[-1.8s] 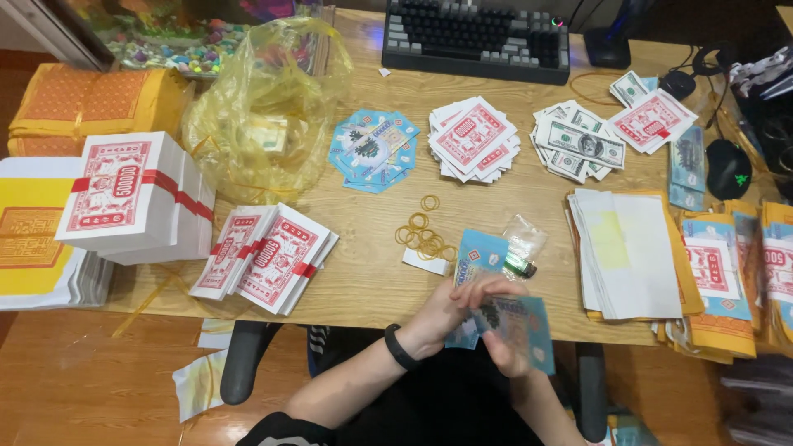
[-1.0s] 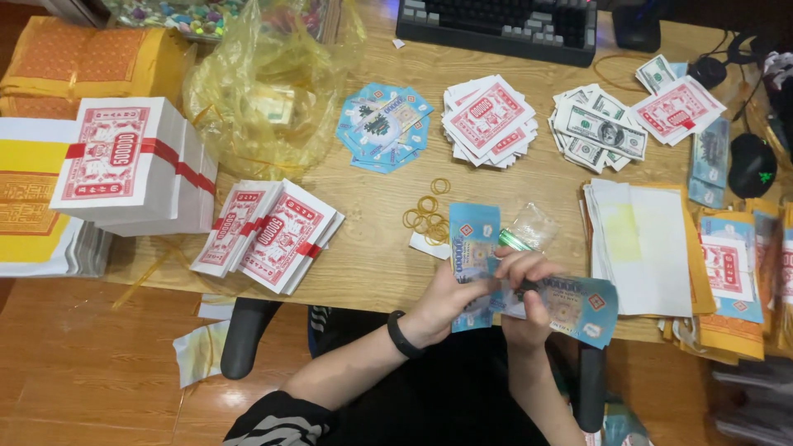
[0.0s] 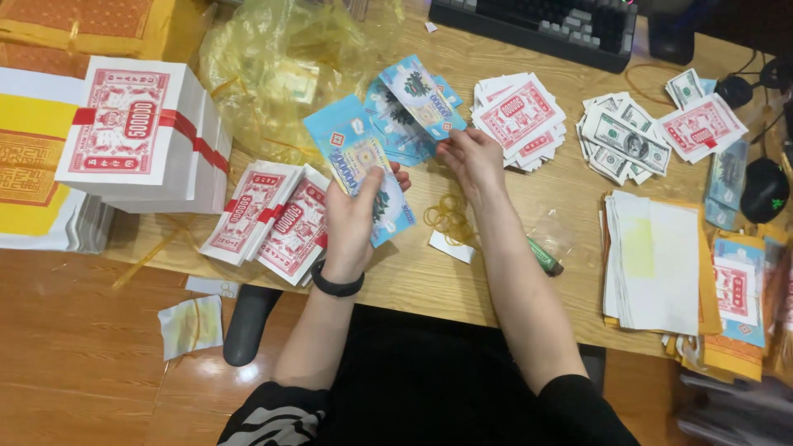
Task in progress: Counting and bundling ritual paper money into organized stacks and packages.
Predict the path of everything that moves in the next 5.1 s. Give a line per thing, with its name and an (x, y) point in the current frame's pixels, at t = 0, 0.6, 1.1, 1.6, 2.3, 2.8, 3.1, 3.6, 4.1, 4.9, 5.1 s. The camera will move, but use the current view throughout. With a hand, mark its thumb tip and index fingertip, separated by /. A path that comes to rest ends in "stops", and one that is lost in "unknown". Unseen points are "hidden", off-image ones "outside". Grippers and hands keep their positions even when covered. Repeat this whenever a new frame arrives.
stack of blue ritual banknotes: (359, 170) (426, 198) (479, 235) (490, 248) (493, 244) (497, 248) (501, 252) (492, 251) (501, 250) (502, 265) (509, 272)
small bunch of blue banknotes: hidden hidden (555, 270) (506, 264) (520, 264) (523, 265) (530, 268) (524, 266) (536, 265) (611, 285) (566, 284)
left hand: (382, 170)/(377, 161) (452, 206)/(436, 195) (513, 247)/(506, 244) (528, 284)/(515, 255) (530, 261)/(521, 249) (543, 280)/(530, 253) (539, 279)/(532, 252) (538, 276)/(524, 249) (533, 255)/(525, 244) (524, 282)/(524, 265) (536, 286)/(540, 261)
right hand: (449, 129)/(456, 129) (486, 199)/(486, 179) (573, 257)/(578, 256) (519, 259)/(556, 236) (530, 255)/(552, 252) (530, 264)/(572, 241) (528, 265)/(564, 239) (522, 257)/(529, 245) (534, 255)/(547, 252) (604, 283)/(619, 252) (547, 287)/(566, 247)

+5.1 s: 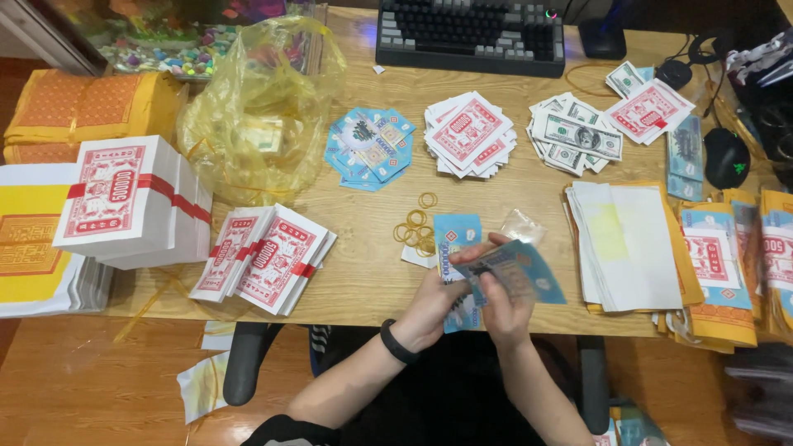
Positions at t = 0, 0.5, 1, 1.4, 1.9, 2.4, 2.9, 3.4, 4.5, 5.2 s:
stack of blue ritual banknotes: (457, 270) (449, 263) (440, 257) (396, 233) (284, 195) (303, 192) (365, 204) (420, 235) (429, 238) (434, 250)
small bunch of blue banknotes: (511, 273) (512, 266) (509, 251) (450, 226) (383, 132) (366, 134) (370, 142) stops
small bunch of blue banknotes: hidden hidden hidden hidden hidden hidden hidden (529, 246) (479, 254) (473, 260)
left hand: (482, 279)/(484, 256) (476, 274)/(474, 252) (462, 268)/(458, 246) (430, 236)/(419, 221) (295, 186)/(299, 177) (314, 183)/(323, 180) (391, 204)/(381, 197) (445, 235)/(445, 234) (455, 241)/(450, 235) (478, 262)/(462, 246)
right hand: (483, 276)/(494, 236) (468, 274)/(492, 232) (477, 260)/(482, 219) (470, 215)/(474, 179) (387, 99)/(386, 105) (372, 106)/(378, 110) (390, 199)/(385, 182) (541, 238)/(539, 223) (478, 251)/(489, 248) (470, 260)/(476, 246)

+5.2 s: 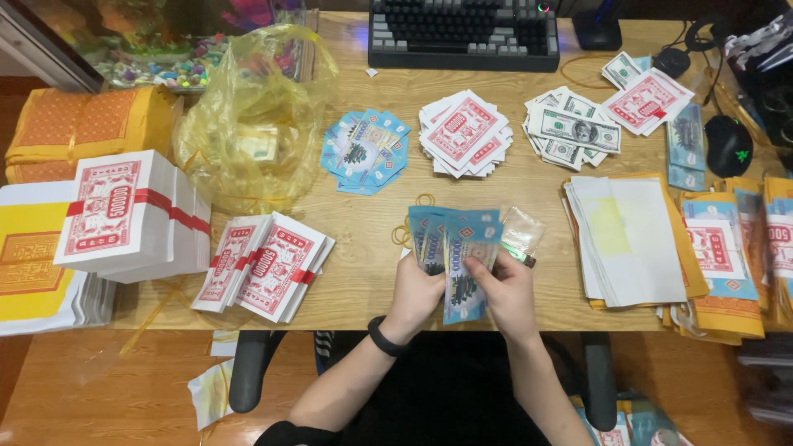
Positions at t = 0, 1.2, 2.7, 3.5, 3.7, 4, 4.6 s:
stack of blue ritual banknotes: (429, 254) (435, 246) (452, 263) (390, 227) (341, 212) (280, 204) (356, 215)
small bunch of blue banknotes: (470, 263) (509, 244) (491, 264) (464, 215) (416, 198) (381, 147) (363, 146)
left hand: (473, 265)/(458, 248) (453, 236)/(458, 243) (463, 256)/(471, 245) (427, 231)/(414, 222) (377, 211)/(361, 207) (299, 197)/(298, 191) (382, 215)/(369, 205)
right hand: (466, 262)/(472, 248) (501, 233)/(508, 229) (461, 286)/(467, 235) (494, 214)/(505, 190) (456, 192)/(456, 186) (412, 148)/(415, 147) (383, 206)/(380, 193)

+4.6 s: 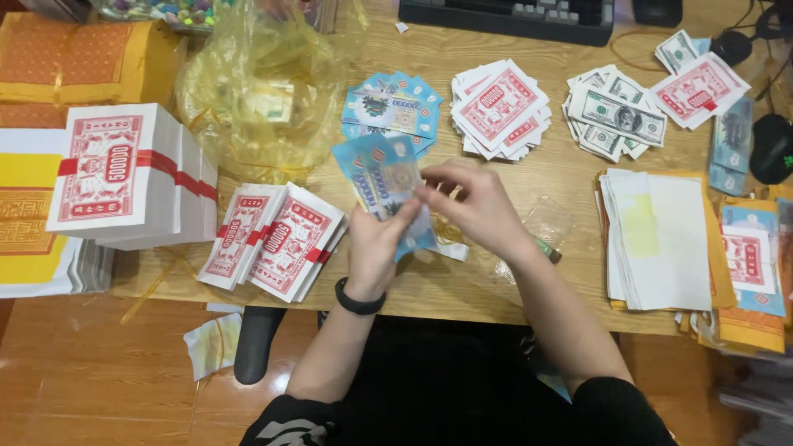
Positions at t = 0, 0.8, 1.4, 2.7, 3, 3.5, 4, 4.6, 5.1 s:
stack of blue ritual banknotes: (387, 196) (420, 212) (419, 208) (462, 234) (466, 234) (466, 237) (452, 234) (391, 208) (420, 204)
small bunch of blue banknotes: hidden (460, 237) (481, 220) (528, 247) (523, 247) (513, 251) (539, 235) (472, 141) (386, 103)
left hand: (417, 199)/(400, 185) (472, 223)/(458, 211) (448, 212)/(438, 203) (471, 232)/(477, 232) (472, 235)/(482, 233) (471, 242)/(480, 232) (461, 224)/(471, 222) (419, 203)/(421, 198) (433, 202)/(446, 201)
right hand: (421, 191)/(418, 175) (462, 223)/(469, 212) (489, 208)/(494, 194) (491, 255)/(501, 212) (490, 268)/(506, 206) (479, 265)/(490, 214) (511, 237)/(511, 205) (495, 124)/(518, 98) (387, 77)/(392, 50)

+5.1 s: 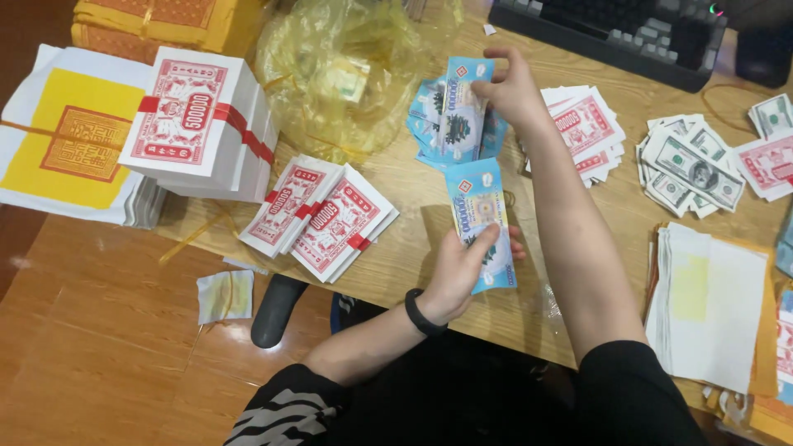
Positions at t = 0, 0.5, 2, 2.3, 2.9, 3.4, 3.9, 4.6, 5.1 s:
stack of blue ritual banknotes: (481, 223) (470, 213) (479, 225) (473, 231) (494, 244) (504, 259) (502, 259) (455, 214) (410, 184)
small bunch of blue banknotes: hidden hidden (548, 244) (520, 257) (565, 248) (608, 292) (576, 288) (548, 216) (476, 115)
left hand: (496, 225)/(508, 226) (504, 218)/(495, 207) (520, 241)/(507, 228) (520, 247)/(508, 226) (529, 249)/(526, 240) (526, 268)/(528, 257) (524, 266)/(529, 255) (501, 234)/(489, 208) (432, 188)/(433, 178)
right hand: (474, 84)/(485, 57) (488, 208)/(491, 191) (560, 242)/(587, 221) (527, 246)/(537, 228) (572, 237)/(583, 244) (591, 287)/(606, 244) (544, 300)/(566, 241) (565, 225)/(588, 193) (523, 114)/(527, 106)

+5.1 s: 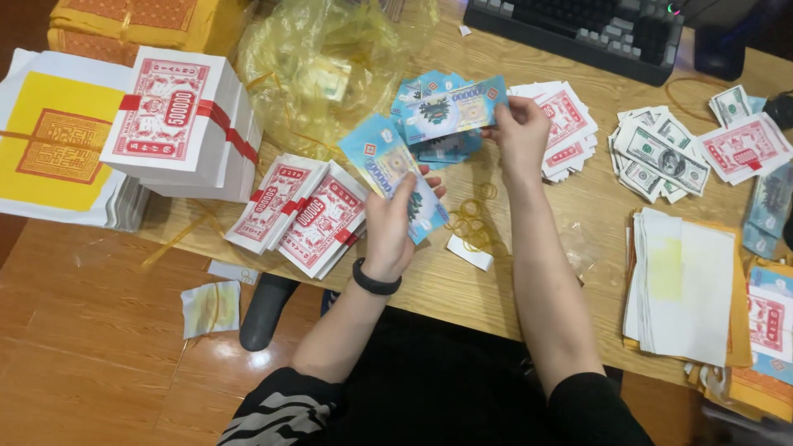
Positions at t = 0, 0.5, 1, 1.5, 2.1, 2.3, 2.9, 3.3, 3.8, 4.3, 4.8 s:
stack of blue ritual banknotes: (393, 177) (423, 185) (448, 198) (491, 224) (479, 230) (430, 199) (446, 116) stops
left hand: (414, 177)/(414, 169) (450, 186)/(440, 172) (461, 195)/(463, 210) (515, 238)/(511, 237) (511, 243)/(514, 238) (445, 192)/(459, 175) (451, 194)/(455, 172) (491, 225)/(507, 212) (513, 283)/(528, 254) (656, 315)/(659, 309) (661, 315)/(665, 297)
right hand: (497, 105)/(501, 98) (493, 94)/(508, 79) (509, 196)/(513, 192) (510, 212)/(516, 198) (529, 218)/(543, 172) (471, 234)/(470, 213) (475, 120)/(479, 117) (543, 211)/(550, 198) (562, 269)/(575, 251) (769, 257)/(771, 256) (734, 247)/(745, 246)

